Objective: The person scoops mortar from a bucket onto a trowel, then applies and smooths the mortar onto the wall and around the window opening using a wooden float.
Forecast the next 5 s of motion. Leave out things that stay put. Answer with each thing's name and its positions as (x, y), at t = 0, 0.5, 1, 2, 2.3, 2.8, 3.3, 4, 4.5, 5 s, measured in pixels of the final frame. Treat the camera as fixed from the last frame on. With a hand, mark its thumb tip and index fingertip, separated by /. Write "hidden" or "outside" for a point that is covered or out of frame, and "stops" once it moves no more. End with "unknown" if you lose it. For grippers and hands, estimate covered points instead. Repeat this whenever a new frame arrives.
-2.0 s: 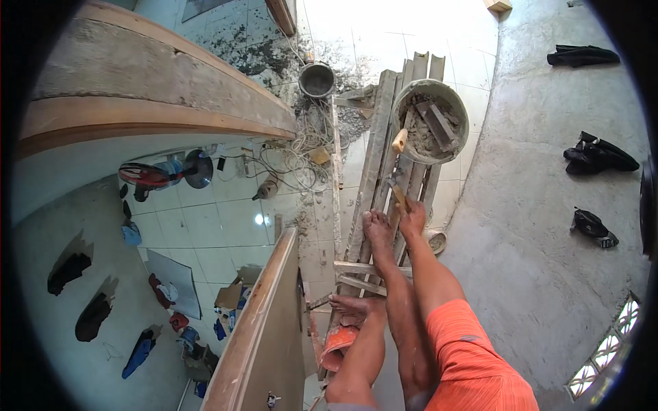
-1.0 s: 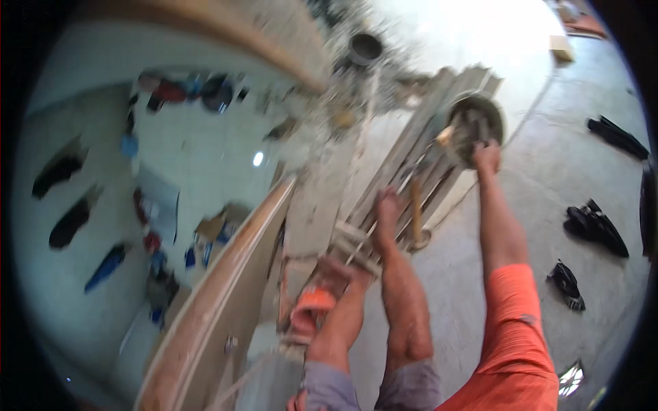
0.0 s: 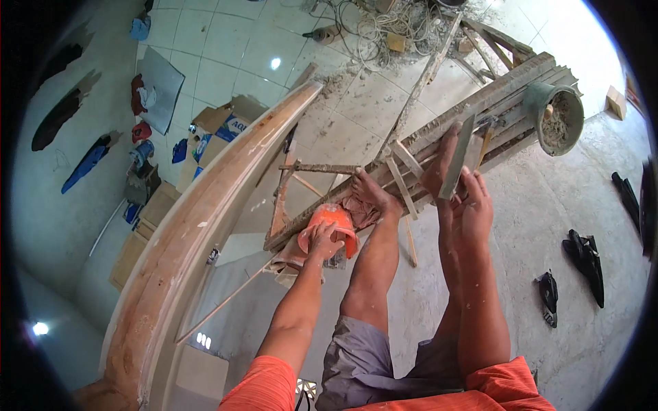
wooden plastering float: (459, 157) (444, 143) (445, 139) (425, 140) (454, 142) (516, 208) (508, 191) (500, 175) (514, 207) (518, 214)
pale cement-stained tool bucket: (291, 262) (276, 269) (294, 264) (277, 330) (282, 290) (473, 161) (550, 162) (548, 163) (526, 158) (492, 154)
black rectangular pad: hidden hidden hidden hidden hidden (450, 165) (523, 163) (530, 168) (513, 163) (495, 169)
left hand: (336, 240)/(326, 219) (267, 272)/(258, 279) (275, 286)/(284, 282) (253, 373)/(255, 369) (233, 376)/(242, 372) (413, 238)/(402, 272) (530, 205)/(512, 237) (552, 193)/(537, 212) (531, 200)/(518, 220) (446, 156)/(434, 170)
right hand: (462, 171)/(456, 167) (455, 161)/(448, 152) (452, 153)/(448, 149) (431, 148)/(425, 143) (452, 160)/(449, 153) (513, 216)/(506, 210) (452, 146)/(456, 139) (496, 185)/(502, 182) (514, 220)/(511, 211) (520, 226)/(521, 211)

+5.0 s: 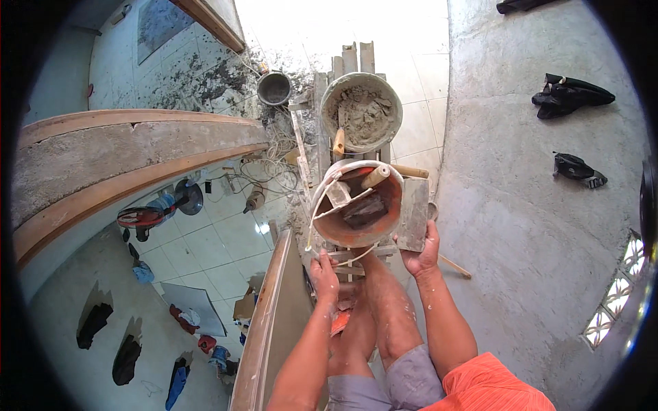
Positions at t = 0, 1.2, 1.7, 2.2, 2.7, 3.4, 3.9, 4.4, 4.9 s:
wooden plastering float: (413, 214) (319, 272) (307, 277) (316, 270) (305, 276) (312, 267) (313, 257) (316, 248) (309, 186)
yellow-handled trowel: (340, 133) (340, 133) (340, 133) (340, 133) (340, 133) (339, 136) (366, 116) (365, 109) (372, 118)
black rectangular pad: (364, 211) (364, 211) (350, 216) (337, 234) stops
left hand: (319, 251)/(328, 261) (302, 271)/(326, 255) (293, 277)/(310, 263) (302, 270)/(322, 257) (288, 275)/(306, 262) (294, 268)/(317, 257) (292, 259)/(312, 247) (295, 250)/(312, 236) (294, 189)/(309, 180)
right hand: (426, 217)/(412, 208) (344, 261)/(343, 252) (361, 221)/(374, 199) (378, 199)/(371, 198) (381, 165)/(366, 169) (337, 137)/(348, 133) (366, 114)/(364, 120) (368, 113)/(369, 113) (385, 133)/(380, 122)

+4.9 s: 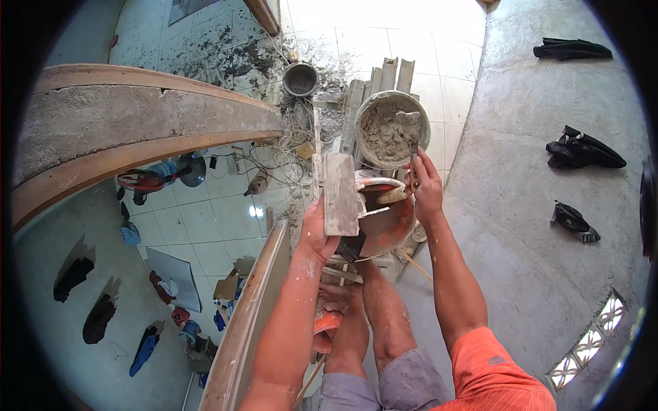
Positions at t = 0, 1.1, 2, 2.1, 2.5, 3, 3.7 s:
wooden plastering float: (340, 194) (316, 198) (345, 238) (345, 254) outside hidden hidden
yellow-handled trowel: (411, 144) (403, 133) (396, 137) stops
left hand: (326, 193)/(342, 188) (284, 203)/(311, 189) (320, 238)/(349, 230) (312, 255)/(346, 247) outside unknown
right hand: (419, 160)/(416, 148) (401, 146)/(402, 134) (373, 290)/(378, 278) (373, 317)/(369, 314) unknown

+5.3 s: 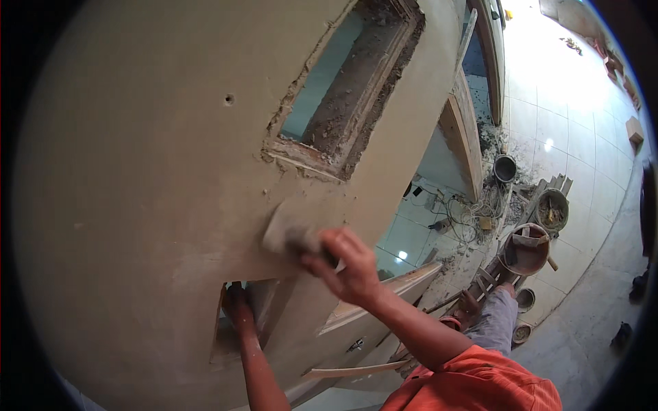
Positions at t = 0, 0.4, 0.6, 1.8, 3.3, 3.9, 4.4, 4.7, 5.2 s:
wooden plastering float: (296, 236) (308, 203) (306, 237) (331, 222) (243, 261) (294, 245) (297, 190) (336, 221) (366, 234)
right hand: (319, 250)/(330, 230) (330, 226)/(333, 200) (321, 260)/(323, 238) (335, 241)/(340, 221) (276, 275)/(273, 248) (317, 254)/(313, 230) (323, 230)/(323, 201) (355, 236)/(357, 214) (366, 243)/(366, 234)

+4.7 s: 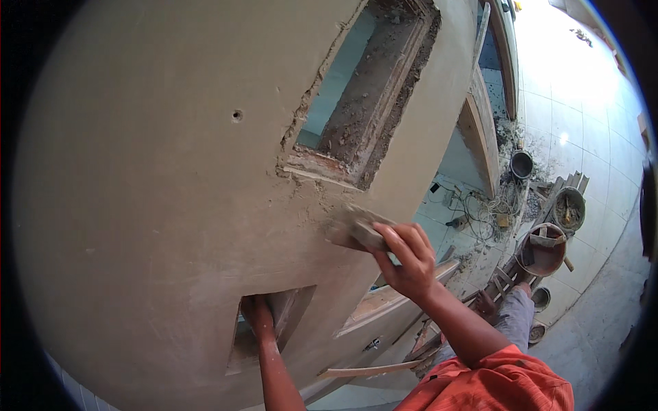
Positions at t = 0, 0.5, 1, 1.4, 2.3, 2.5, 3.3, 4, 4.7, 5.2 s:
wooden plastering float: (357, 228) (386, 239) (240, 287) (306, 203) (282, 252) (337, 262) (519, 255) (538, 268) stops
left hand: (253, 284)/(250, 277) (256, 283)/(247, 274) (253, 285)/(253, 275) (257, 283)/(252, 275) (257, 282)/(247, 275) (257, 282)/(249, 274) (315, 338)/(309, 332) (497, 267)/(495, 261) (552, 232)/(553, 227) (549, 245)/(552, 242)
right hand: (375, 243)/(377, 222) (386, 248)/(386, 239) (281, 296)/(276, 266) (337, 225)/(332, 196) (320, 263)/(312, 240) (344, 277)/(337, 249) (520, 252)/(516, 247) (540, 265)/(544, 272) (541, 265)/(544, 272) (537, 263)/(539, 272)

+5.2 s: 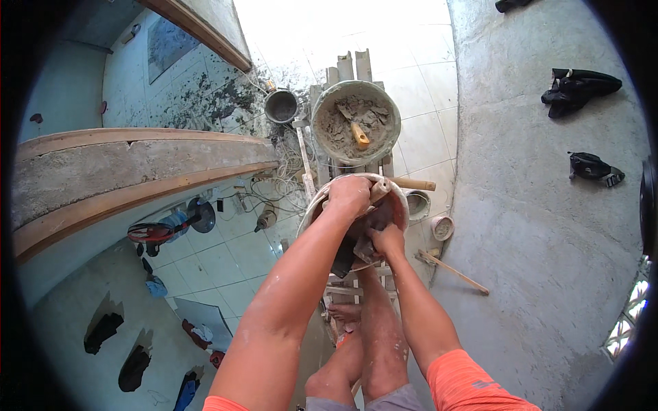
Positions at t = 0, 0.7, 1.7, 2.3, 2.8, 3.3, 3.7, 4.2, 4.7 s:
wooden plastering float: (370, 239) (377, 255) (390, 256) (412, 229) (509, 359) hidden hidden hidden hidden
yellow-handled trowel: (355, 126) (351, 125) (353, 112) (356, 166) hidden hidden hidden hidden hidden
left hand: (365, 200)/(369, 188) (373, 140)/(355, 146) (352, 119)/(345, 120) (327, 195)/(336, 180) (228, 390)/(209, 394) unknown
right hand: (370, 231)/(384, 234) (381, 251)/(387, 242) (392, 255)/(395, 244) (429, 227)/(411, 217) (547, 389)/(445, 311) unknown

